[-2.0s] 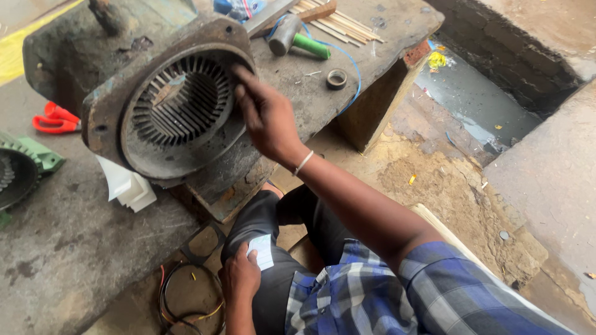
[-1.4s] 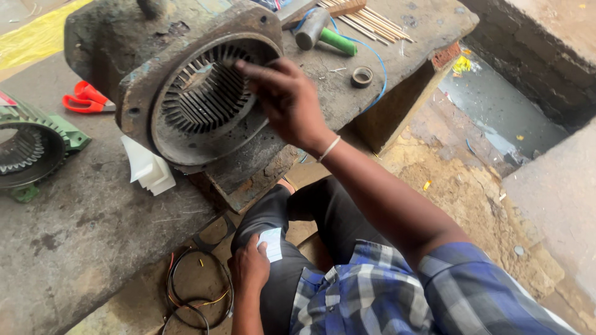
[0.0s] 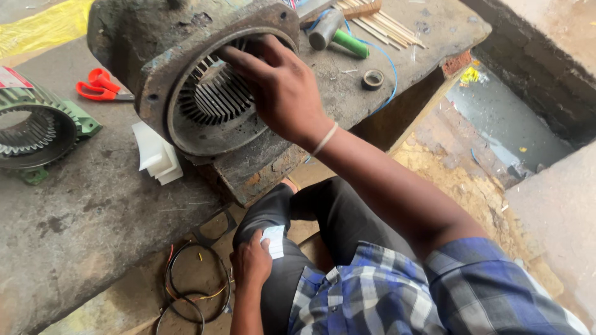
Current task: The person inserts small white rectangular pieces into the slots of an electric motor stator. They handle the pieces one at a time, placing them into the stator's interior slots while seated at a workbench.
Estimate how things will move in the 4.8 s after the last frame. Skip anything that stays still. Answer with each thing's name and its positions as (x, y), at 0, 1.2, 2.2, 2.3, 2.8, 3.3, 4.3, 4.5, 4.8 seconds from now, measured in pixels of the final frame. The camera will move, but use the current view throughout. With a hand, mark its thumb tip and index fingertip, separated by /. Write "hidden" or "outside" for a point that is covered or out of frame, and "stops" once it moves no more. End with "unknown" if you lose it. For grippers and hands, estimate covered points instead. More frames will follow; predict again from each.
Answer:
right hand: (244, 79)/(222, 55) (240, 86)/(212, 59) (229, 109)/(198, 82) (231, 118)/(201, 94) (226, 119)/(195, 94) (236, 108)/(203, 91) (224, 98)/(229, 93) (217, 99)/(224, 95) (220, 109)/(220, 98)

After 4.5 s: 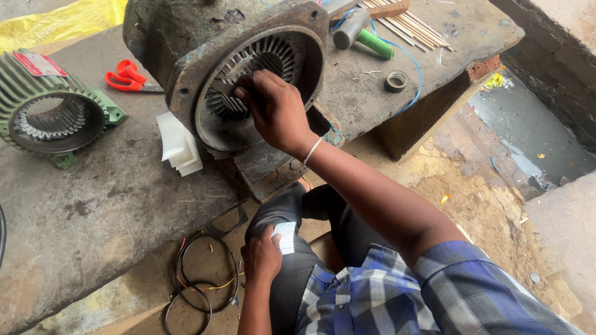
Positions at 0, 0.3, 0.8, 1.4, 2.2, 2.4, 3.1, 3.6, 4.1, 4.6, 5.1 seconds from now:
flat metal scraper blade: (224, 87) hidden hidden hidden (231, 98) (223, 95) hidden hidden (226, 101) (217, 94) (224, 99)
right hand: (239, 94)/(246, 91) (241, 104)/(242, 93) (240, 116)/(221, 93) (238, 130)/(218, 100) (242, 103)/(247, 99) (235, 101)/(239, 97) (231, 102)/(239, 95) (232, 102)/(240, 96) (235, 102)/(242, 119) (228, 90)/(228, 99) (235, 105)/(239, 98)

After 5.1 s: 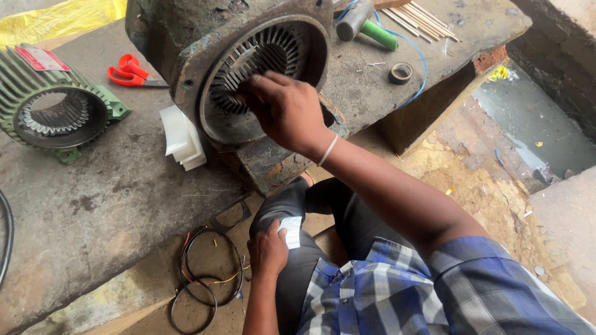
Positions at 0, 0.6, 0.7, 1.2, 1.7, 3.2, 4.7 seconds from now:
right hand: (240, 99)/(245, 92) (239, 110)/(243, 105) (240, 101)/(246, 98) (232, 101)/(237, 101) (231, 104)/(234, 98) (250, 127)/(229, 104) (257, 130)/(235, 111)

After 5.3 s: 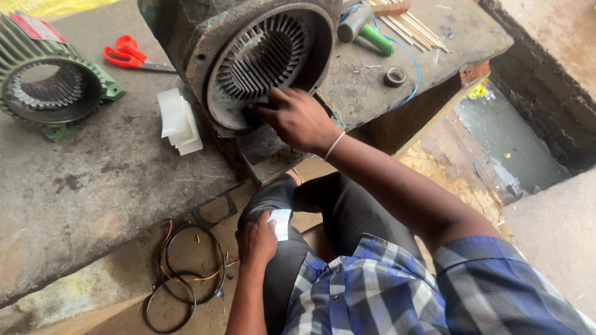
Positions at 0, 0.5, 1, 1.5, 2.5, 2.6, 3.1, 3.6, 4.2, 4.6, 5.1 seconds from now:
small white paper note: (280, 223) (274, 218) (287, 223) (308, 230) hidden hidden hidden hidden hidden hidden hidden
flat metal scraper blade: hidden hidden hidden hidden (385, 148) (384, 148) (381, 151) (376, 153) (374, 156) (373, 159) (362, 151)
left hand: (273, 222)/(266, 212) (279, 223)/(279, 208) (302, 200)/(300, 192) (309, 232)/(302, 225) outside outside outside outside outside outside (318, 334)/(317, 332)
right hand: (267, 116)/(244, 98) (262, 123)/(240, 109) (283, 131)/(271, 115) (397, 158)/(395, 153) (388, 154)/(385, 147) (387, 154)/(385, 147) (385, 157)/(382, 150) (381, 160)/(378, 152) (378, 161)/(375, 155) (376, 162)/(373, 153) (367, 157)/(363, 149)

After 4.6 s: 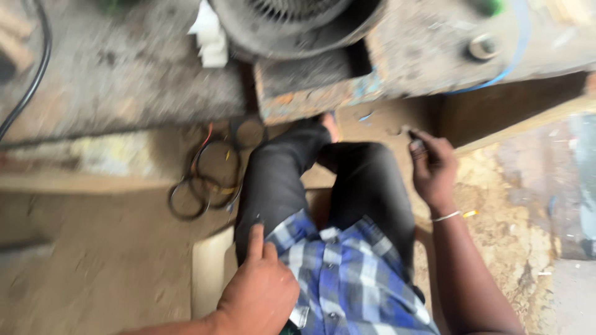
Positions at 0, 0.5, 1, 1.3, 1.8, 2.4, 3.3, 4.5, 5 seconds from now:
flat metal scraper blade: (413, 140) (401, 124) (321, 49) (309, 36) (400, 68) (505, 105) (443, 48) stops
stack of white insulation pieces: (209, 37) (209, 37) (209, 37) (209, 37) (209, 37) (209, 37) (216, 29) (195, 33) (194, 34)
left hand: (275, 293)/(261, 289) (268, 278)/(271, 277) (307, 181)/(305, 179) (308, 176)/(306, 175) (313, 191)/(320, 184) (274, 149)/(274, 148) outside (170, 25)/(161, 14) (161, 18)/(157, 13)
right hand: (413, 144)/(415, 133) (400, 133)/(401, 122) (326, 59)/(322, 49) (317, 57)/(310, 48) (329, 67)/(320, 48) (507, 124)/(524, 107) (439, 127)/(456, 110) (411, 132)/(423, 113) (407, 134)/(416, 117)

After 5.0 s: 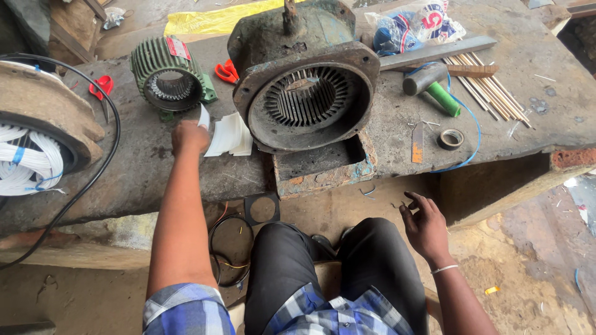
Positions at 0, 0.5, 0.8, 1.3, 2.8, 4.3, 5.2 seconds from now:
stack of white insulation pieces: (228, 135) (238, 135) (243, 137) hidden (244, 140) (250, 183) (285, 213)
left hand: (206, 126)/(203, 122) (248, 122)/(220, 126) (250, 143)/(237, 132) (248, 138)/(244, 125) (253, 139)/(228, 122) (245, 170)/(219, 158) (289, 209)/(296, 202)
right hand: (401, 208)/(407, 193) (401, 209)/(406, 195) (399, 209)/(404, 196) (398, 211)/(402, 198) (394, 214)/(395, 203) (341, 224)/(338, 208) (284, 227)/(288, 214)

